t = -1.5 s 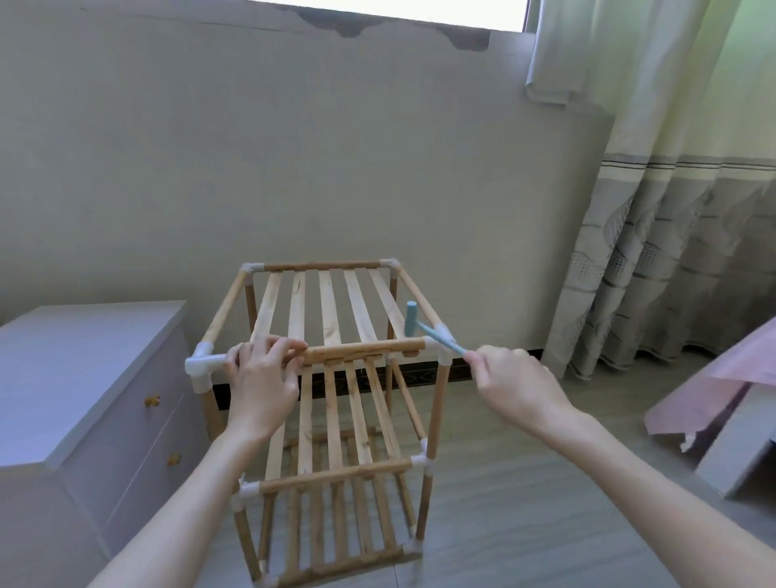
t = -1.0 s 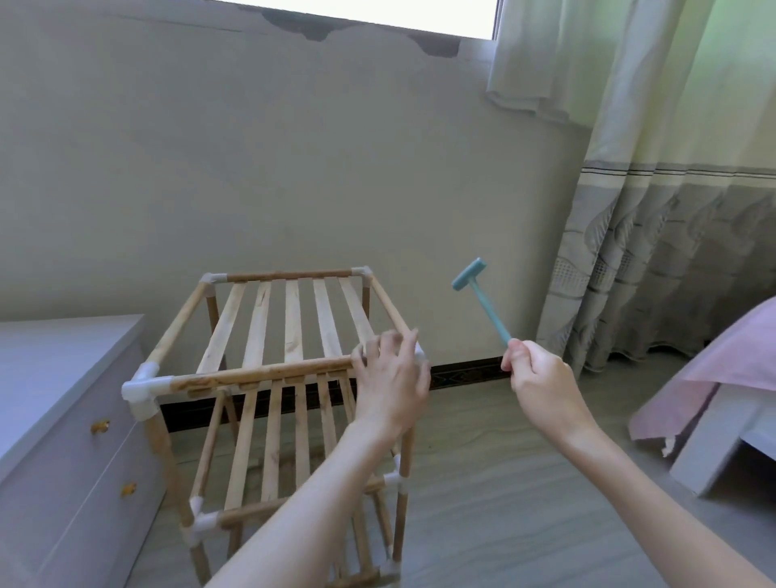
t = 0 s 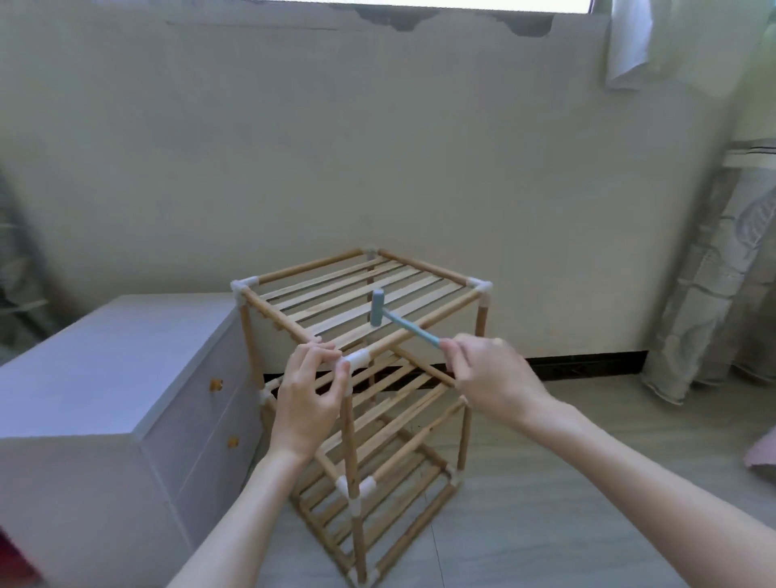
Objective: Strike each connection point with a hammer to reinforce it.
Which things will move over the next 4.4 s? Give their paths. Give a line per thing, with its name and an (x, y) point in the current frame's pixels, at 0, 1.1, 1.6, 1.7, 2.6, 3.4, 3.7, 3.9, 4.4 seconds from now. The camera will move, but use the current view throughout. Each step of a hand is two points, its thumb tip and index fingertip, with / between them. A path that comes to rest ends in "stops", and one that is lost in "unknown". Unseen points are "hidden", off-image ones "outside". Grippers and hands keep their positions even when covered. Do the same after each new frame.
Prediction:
small light-blue hammer: (405, 324) (497, 310) (503, 316) (491, 303) (486, 345) (509, 316) (530, 307) (520, 316) (461, 504)
three-tier wooden slatted rack: (361, 410) (358, 404) (371, 405) (376, 412) (374, 414) (379, 412) (378, 410) stops
left hand: (345, 365)/(344, 361) (309, 365)/(315, 344) (379, 339)/(377, 324) (365, 348)/(371, 335) (361, 351)/(368, 337) (361, 350)/(369, 339) (360, 348)/(368, 335) (362, 347)/(369, 332) (340, 511)/(344, 455)
right hand: (443, 333)/(445, 362) (522, 336)/(513, 369) (533, 334)/(530, 366) (522, 325)/(522, 355) (527, 349)/(528, 371) (553, 316)/(546, 339) (569, 309)/(562, 334) (563, 311)/(555, 338) (490, 516)/(493, 539)

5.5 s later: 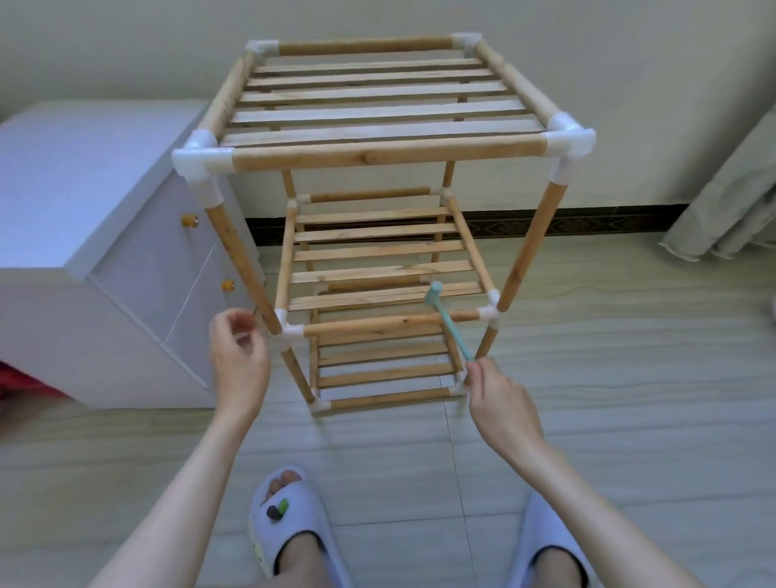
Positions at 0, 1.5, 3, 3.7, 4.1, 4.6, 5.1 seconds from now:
small light-blue hammer: (451, 327) (538, 383) (430, 386) (475, 306) (447, 340) (475, 348) (489, 304)
three-tier wooden slatted rack: (382, 249) (447, 258) (488, 286) (485, 286) (485, 285) (484, 282) (501, 270)
left hand: (257, 331)/(256, 310) (490, 357)/(503, 321) (359, 307)/(369, 306) (359, 308)/(369, 306) (359, 309)/(370, 307) (378, 364)/(378, 344) (406, 340)/(404, 362)
right hand: (473, 356)/(469, 367) (548, 426)/(525, 439) (460, 412)/(458, 425) (481, 372)/(472, 385) (455, 390)/(462, 396) (499, 386)/(486, 390) (520, 339)/(506, 338)

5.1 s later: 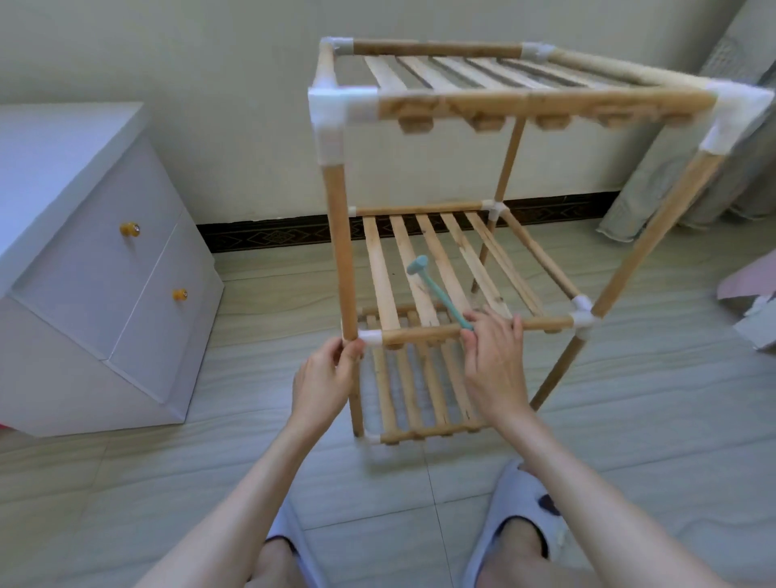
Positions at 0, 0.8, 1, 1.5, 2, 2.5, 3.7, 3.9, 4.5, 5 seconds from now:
small light-blue hammer: (440, 295) (398, 226) (403, 256) (425, 246) (453, 256) (440, 277) (494, 298) (610, 327) (651, 351) (732, 302)
three-tier wooden slatted rack: (451, 261) (395, 231) (389, 232) (361, 276) (386, 294) stops
left hand: (359, 336)/(361, 357) (327, 231)/(339, 258) (327, 233)/(339, 259) (322, 276)/(336, 296) (381, 315)/(396, 328) (327, 304)/(332, 303) (332, 352)/(338, 293) (404, 353)/(424, 295) (409, 357)/(429, 305) (411, 359)/(431, 304)
right hand: (470, 326)/(459, 326) (402, 261)/(386, 277) (401, 294)/(379, 315) (419, 288)/(409, 310) (461, 292)/(463, 310) (456, 324)/(456, 345) (507, 353)/(502, 377) (637, 369)/(620, 392) (676, 395)/(666, 415) (721, 368)/(707, 394)

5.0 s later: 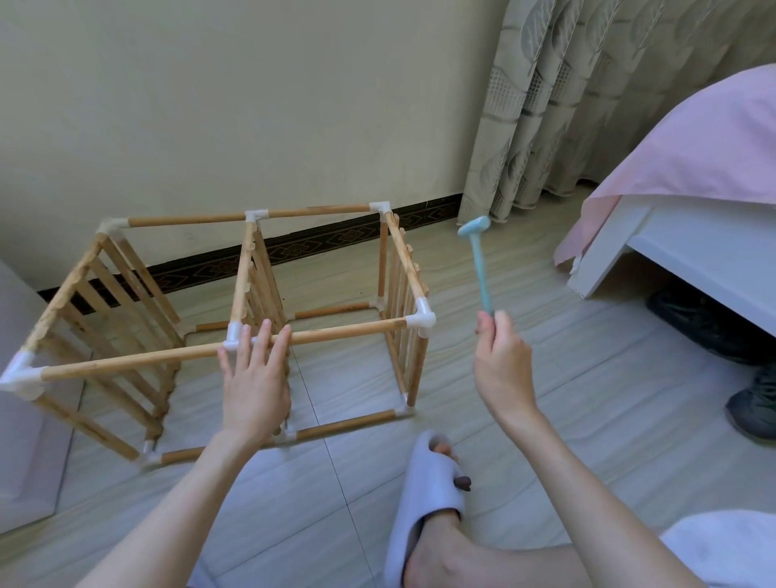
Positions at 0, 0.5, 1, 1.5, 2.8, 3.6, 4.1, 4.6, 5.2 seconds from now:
small light-blue hammer: (480, 267) (401, 261) (318, 319) (365, 271) (337, 281) (381, 281) (368, 311) (353, 303) (358, 313)
three-tier wooden slatted rack: (255, 321) (255, 320) (245, 318) (240, 315) (216, 318) (216, 319) (208, 330) (193, 326) (194, 339)
left hand: (273, 372)/(281, 319) (282, 373)/(283, 323) (211, 340)/(217, 327) (315, 366)/(311, 349) (157, 425)/(158, 391) (187, 423)/(179, 389) (245, 329)/(260, 328) (301, 288)/(315, 316) (293, 324)/(298, 358)
right hand: (486, 317)/(482, 338) (418, 293)/(412, 306) (339, 338)/(335, 360) (384, 293)/(374, 317) (357, 314)/(354, 337) (384, 316)/(367, 332) (357, 340)/(338, 360) (344, 336)/(328, 356) (345, 350)/(330, 370)

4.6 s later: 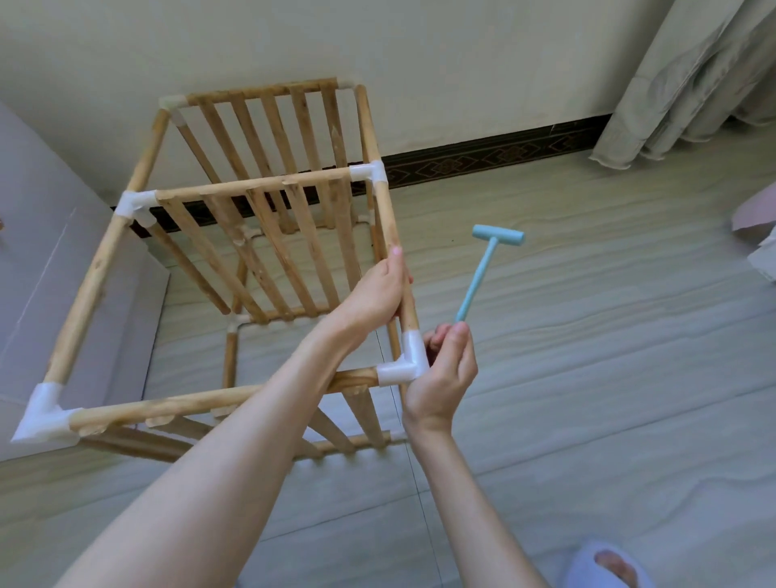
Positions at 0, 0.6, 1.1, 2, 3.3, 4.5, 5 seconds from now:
small light-blue hammer: (480, 273) (489, 290) (472, 169) (400, 277) (170, 102) (732, 187) hidden
three-tier wooden slatted rack: (261, 269) (257, 290) (239, 347) (233, 352) (119, 378) (406, 300) (405, 339)
left hand: (400, 238)/(414, 280) (387, 292)/(389, 340) (261, 415)/(268, 427) (261, 405)/(277, 411) (9, 407)/(41, 394) (583, 277)/(710, 106) (417, 271)/(518, 80)
right hand: (460, 321)/(433, 346) (461, 343)/(437, 369) (499, 273)/(472, 300) (425, 347)/(416, 375) (237, 192)/(225, 237) (680, 270)/(627, 290) unknown

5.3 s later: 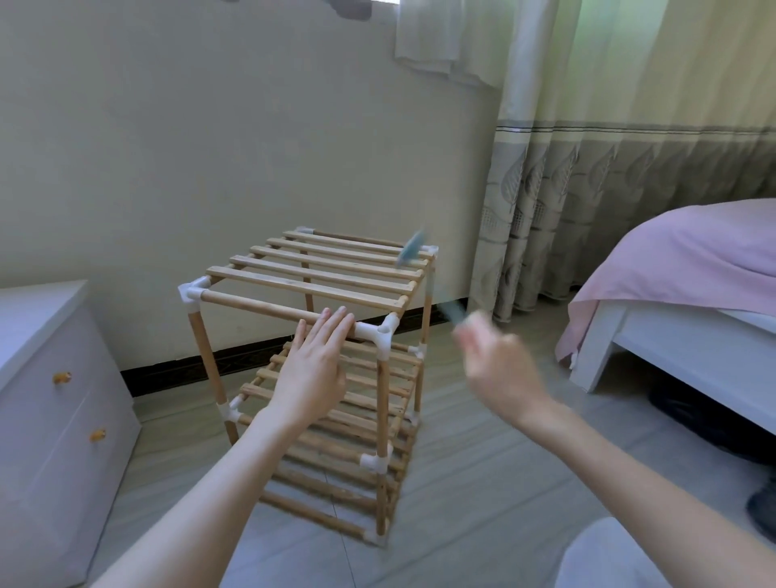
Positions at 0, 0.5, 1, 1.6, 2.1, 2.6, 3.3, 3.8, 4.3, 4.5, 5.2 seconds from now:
small light-blue hammer: (434, 284) (462, 233) (236, 269) (380, 237) (335, 282) (405, 219) (361, 294) (357, 277) (333, 275) (334, 275) (416, 248)
three-tier wooden slatted rack: (327, 388) (327, 388) (318, 380) (353, 367) (358, 370) (351, 374) (355, 381) (355, 383) (349, 397) (350, 392) (339, 380)
left hand: (330, 355)/(348, 303) (331, 355)/(346, 303) (161, 382)/(165, 340) (222, 335)/(232, 295) (292, 319)/(284, 282) (292, 338)/(282, 289) (292, 342)/(281, 293) (297, 345)/(286, 295) (314, 359)/(308, 310) (295, 340)/(291, 293) (315, 319)/(328, 291)
right hand: (453, 325)/(454, 341) (454, 281)/(449, 309) (261, 293)/(263, 301) (384, 265)/(373, 288) (360, 304)/(356, 321) (391, 281)/(385, 298) (383, 307)/(381, 330) (374, 307)/(366, 326) (345, 308)/(337, 325) (341, 316)/(341, 327) (439, 274)/(444, 281)

